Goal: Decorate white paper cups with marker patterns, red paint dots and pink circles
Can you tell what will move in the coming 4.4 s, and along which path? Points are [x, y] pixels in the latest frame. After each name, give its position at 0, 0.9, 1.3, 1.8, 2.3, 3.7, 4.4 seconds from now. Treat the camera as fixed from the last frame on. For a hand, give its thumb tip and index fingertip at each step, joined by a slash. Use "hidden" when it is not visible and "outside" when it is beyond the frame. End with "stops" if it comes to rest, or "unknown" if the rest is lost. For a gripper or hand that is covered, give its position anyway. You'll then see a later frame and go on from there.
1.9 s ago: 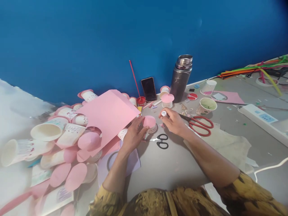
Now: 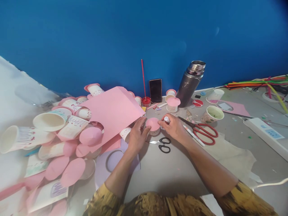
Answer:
white glue stick: [167, 119] [163, 123] [165, 123] [164, 125] [164, 124] [166, 126] [174, 119]
left hand: [150, 125]/[147, 118] [148, 124]/[150, 117] [151, 125]/[149, 116] [152, 126]/[150, 118] [152, 126]/[150, 118] [149, 135]/[151, 118] [156, 136]/[148, 114]
right hand: [159, 121]/[162, 123] [154, 128]/[155, 119] [157, 124]/[156, 119] [157, 125]/[155, 119] [157, 125]/[155, 120] [157, 129]/[158, 121] [165, 118]/[165, 114]

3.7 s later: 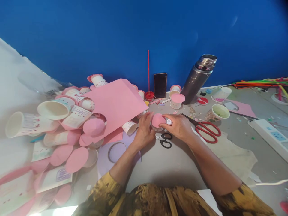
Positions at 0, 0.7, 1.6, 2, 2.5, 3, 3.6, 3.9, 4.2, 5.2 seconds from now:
white paper cup with purple zigzags and red dots: [158, 127] [158, 127] [155, 119] [164, 108] [176, 100] [169, 103] [157, 112] [154, 119] [155, 122] [158, 122]
pink paper circle cone: [158, 121] [159, 120] [146, 113] [154, 102] [167, 92] [161, 96] [150, 104] [145, 113] [144, 118] [146, 118]
white glue stick: [169, 122] [178, 115] [174, 122] [184, 112] [176, 121] [177, 124] [176, 116] [174, 119] stops
left hand: [151, 129]/[154, 113] [158, 131]/[151, 109] [151, 122]/[146, 110] [149, 119]/[147, 116] [146, 119]/[148, 131] [146, 119]/[149, 128] [140, 116]/[140, 111] [135, 116]/[140, 108] [140, 118]/[144, 109] [146, 122]/[149, 111]
right hand: [160, 124]/[161, 117] [168, 114]/[169, 110] [165, 118]/[164, 118] [170, 111]/[173, 113] [173, 104]/[177, 111] [170, 109]/[176, 112] [165, 116]/[168, 117] [162, 120]/[165, 122] [161, 124]/[168, 125] [163, 125]/[172, 127]

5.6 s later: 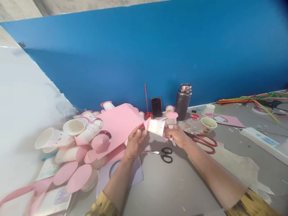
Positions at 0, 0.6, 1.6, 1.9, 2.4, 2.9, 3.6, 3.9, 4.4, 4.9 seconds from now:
white paper cup with purple zigzags and red dots: [157, 127] [156, 131] [152, 135] [152, 135] [154, 129] [150, 134] [104, 154] [120, 153] [154, 139] [142, 147]
pink paper circle cone: [147, 124] [146, 129] [143, 131] [144, 132] [148, 123] [143, 129] [90, 148] [109, 148] [151, 132] [137, 143]
white glue stick: [171, 127] [167, 131] [167, 133] [167, 132] [170, 132] [166, 138] [177, 124] [170, 126] [175, 121] [172, 124]
left hand: [141, 129]/[144, 124] [146, 133]/[149, 125] [140, 128]/[145, 126] [142, 129]/[146, 127] [144, 129]/[143, 128] [146, 131]/[141, 126] [97, 153]/[79, 138] [113, 152]/[99, 137] [153, 140]/[144, 124] [138, 152]/[129, 136]
right hand: [162, 132]/[168, 133] [160, 136]/[168, 136] [160, 133]/[164, 137] [161, 132]/[164, 136] [164, 128]/[164, 132] [160, 134]/[158, 135] [169, 122]/[171, 127] [167, 122]/[168, 125] [174, 116]/[173, 121] [168, 123]/[170, 124]

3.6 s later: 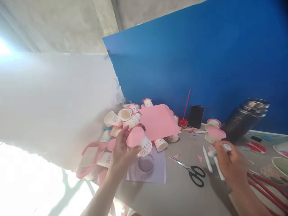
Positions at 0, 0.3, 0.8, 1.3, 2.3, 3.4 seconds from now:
white paper cup with purple zigzags and red dots: [144, 146] [155, 151] [189, 151] [173, 153] [147, 122] [151, 133]
pink paper circle cone: [135, 137] [147, 142] [186, 142] [169, 146] [138, 116] [142, 127]
white glue stick: [224, 147] [213, 145] [223, 141] [214, 142] [211, 144] [180, 126]
left hand: [140, 143]/[129, 125] [151, 148]/[141, 129] [187, 152]/[179, 131] [168, 156]/[162, 136] [144, 119]/[135, 110] [148, 130]/[140, 119]
right hand: [214, 140]/[213, 146] [210, 140]/[208, 142] [223, 136]/[217, 140] [209, 139]/[210, 141] [206, 140]/[207, 144] [176, 120]/[175, 126]

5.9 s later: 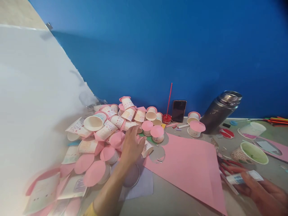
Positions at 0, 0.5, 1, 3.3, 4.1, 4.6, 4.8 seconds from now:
white glue stick: hidden hidden [255, 182] [218, 148] stops
large pink paper sheet: [189, 167] [190, 167] [186, 166] [161, 145] [153, 151] [180, 199] [182, 204]
small black-handled scissors: hidden hidden hidden [180, 171] [187, 177] [200, 174] [206, 173]
left hand: [143, 137]/[142, 126] [179, 203]/[179, 177] [183, 199]/[189, 182] [145, 159]/[143, 157] [145, 169]/[143, 167] [155, 193]/[160, 204] [153, 193]/[159, 199]

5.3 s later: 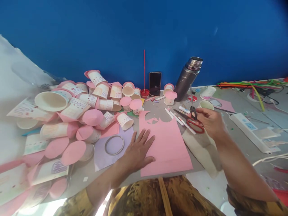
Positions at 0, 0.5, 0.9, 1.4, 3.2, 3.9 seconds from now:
small black-handled scissors: [193, 108] [164, 127] [156, 125] [156, 121] [165, 131] [163, 126]
left hand: [153, 159]/[154, 138] [158, 164]/[157, 141] [158, 165]/[158, 141] [157, 165]/[158, 142] [126, 178]/[134, 167] [164, 159]/[163, 139]
right hand: [190, 114]/[189, 114] [166, 132]/[171, 133] [162, 128]/[166, 126] [161, 123]/[165, 123] [164, 137]/[172, 137] [166, 129]/[169, 130]

